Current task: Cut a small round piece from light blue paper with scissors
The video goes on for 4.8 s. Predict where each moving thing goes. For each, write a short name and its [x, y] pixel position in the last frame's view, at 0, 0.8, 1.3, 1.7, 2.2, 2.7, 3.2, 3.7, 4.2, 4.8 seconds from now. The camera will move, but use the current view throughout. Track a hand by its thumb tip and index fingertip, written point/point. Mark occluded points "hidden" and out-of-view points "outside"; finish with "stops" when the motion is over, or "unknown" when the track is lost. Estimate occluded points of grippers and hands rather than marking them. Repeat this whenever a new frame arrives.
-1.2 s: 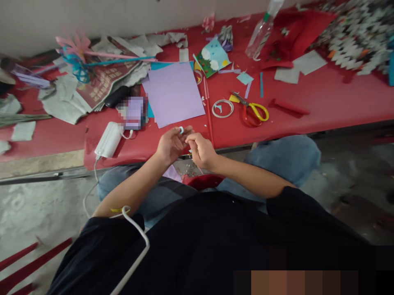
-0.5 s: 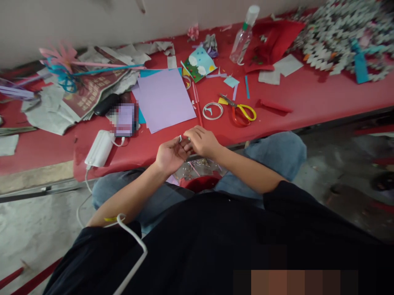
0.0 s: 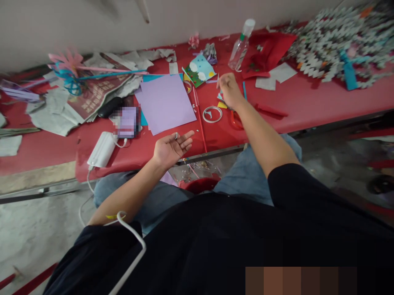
small round light blue paper piece: [176, 135] [174, 137] [180, 136] [181, 135] [178, 136] [172, 140] [168, 143] [167, 143] [161, 140] [172, 143]
white tape roll: [212, 114] [212, 114] [212, 114] [212, 114] [212, 114] [212, 114] [212, 114] [212, 114] [212, 114] [204, 84]
red and yellow scissors: [235, 117] [235, 117] [235, 117] [235, 112] [257, 105] stops
folded red paper strip: [271, 111] [266, 91] [292, 79] stops
blue and green landscape card: [200, 70] [200, 70] [200, 70] [200, 70] [200, 70] [200, 70] [200, 70] [190, 63] [187, 58] [184, 54]
light blue paper offcuts: [205, 119] [219, 93] [219, 93] [219, 93] [219, 93] [219, 90] [210, 95] hidden hidden [208, 58]
thin purple paper strip: [233, 97] [233, 97] [233, 97] [233, 97] [234, 100] [237, 88] stops
left hand: [178, 135]/[178, 138] [175, 137]/[175, 139] [179, 136]/[180, 137] [180, 133]/[179, 136] [177, 134]/[177, 136] [171, 139]/[170, 142] [166, 141]/[166, 145] [167, 140]/[166, 146] [160, 136]/[160, 144] [170, 140]/[170, 147]
right hand: [220, 77]/[213, 85] [269, 85]/[262, 89] [263, 87]/[258, 94] [234, 117]/[238, 112] [232, 104]/[230, 95] [219, 100]/[219, 90] [214, 94]/[208, 88] [199, 86]/[198, 77] unknown

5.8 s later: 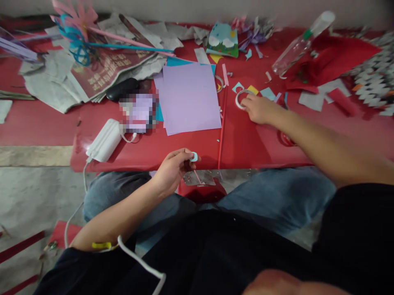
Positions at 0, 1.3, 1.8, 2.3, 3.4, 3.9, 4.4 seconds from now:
small round light blue paper piece: [195, 157] [216, 143] [265, 98] [275, 96] hidden hidden hidden
long red paper tube: [222, 131] [222, 131] [222, 131] [222, 131] [222, 131] [222, 131] [235, 130]
white tape roll: [245, 99] [245, 122] stops
small yellow paper square: [253, 90] [259, 82] stops
left hand: [195, 154]/[190, 159] [214, 140]/[215, 143] [209, 214]/[213, 213] [179, 259]/[186, 252] [196, 147]/[192, 148] [179, 127]/[166, 115] [190, 127]/[187, 125]
right hand: [245, 110]/[242, 110] [223, 143]/[224, 141] [268, 95]/[267, 98] [262, 101]/[262, 99] [236, 134]/[244, 137] [227, 146]/[233, 152] [236, 142]/[243, 150]

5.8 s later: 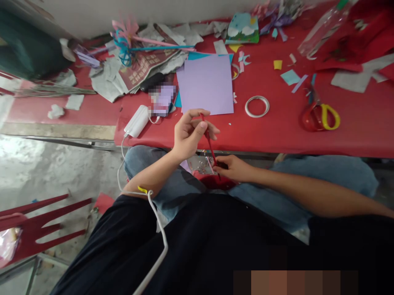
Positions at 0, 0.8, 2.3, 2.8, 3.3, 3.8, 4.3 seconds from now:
long red paper tube: [210, 147] [219, 135] [282, 108] [285, 107] [292, 96] [267, 102] [257, 135]
left hand: [206, 123]/[208, 116] [195, 104]/[195, 104] [213, 130]/[213, 129] [215, 133]/[215, 131] [222, 147]/[220, 148] [234, 155]/[227, 153] [227, 160]/[225, 157]
right hand: [212, 169]/[213, 170] [226, 154]/[226, 152] [259, 113]/[262, 110] [260, 115]/[262, 112] [250, 126]/[253, 119] [230, 152]/[231, 142] [265, 128]/[259, 129]

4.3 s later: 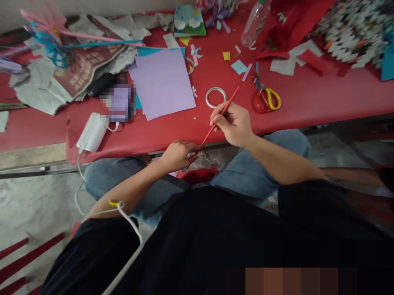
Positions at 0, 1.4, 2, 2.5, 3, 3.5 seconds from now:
long red paper tube: [214, 126] [208, 164] [212, 131] [211, 127] [207, 136] [208, 139]
left hand: [198, 155]/[196, 153] [203, 154]/[205, 155] [207, 158]/[203, 159] [204, 151]/[203, 151] [204, 151]/[205, 152] [205, 153]/[207, 154]
right hand: [215, 119]/[213, 120] [208, 176]/[209, 174] [212, 123]/[212, 121] [209, 125]/[209, 123] [212, 124]/[211, 118] [211, 130]/[213, 117]

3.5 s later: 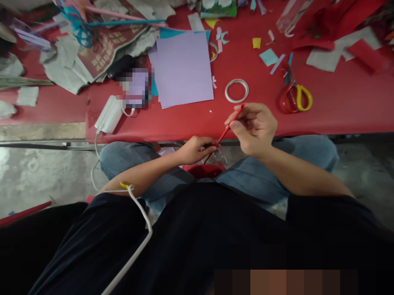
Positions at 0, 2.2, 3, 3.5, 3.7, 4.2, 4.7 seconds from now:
long red paper tube: [224, 134] [212, 131] [204, 123] [193, 120] [192, 123] [198, 125] [201, 125]
left hand: [218, 148]/[219, 150] [185, 117]/[184, 95] [204, 116]/[201, 111] [184, 98]/[182, 98] [181, 98]/[178, 99] [177, 99]/[174, 101] [177, 95]/[176, 99]
right hand: [230, 125]/[235, 111] [216, 111]/[219, 101] [202, 128]/[205, 125] [201, 132]/[197, 128] [199, 135]/[195, 130] [202, 130]/[199, 130] [204, 131]/[202, 130]

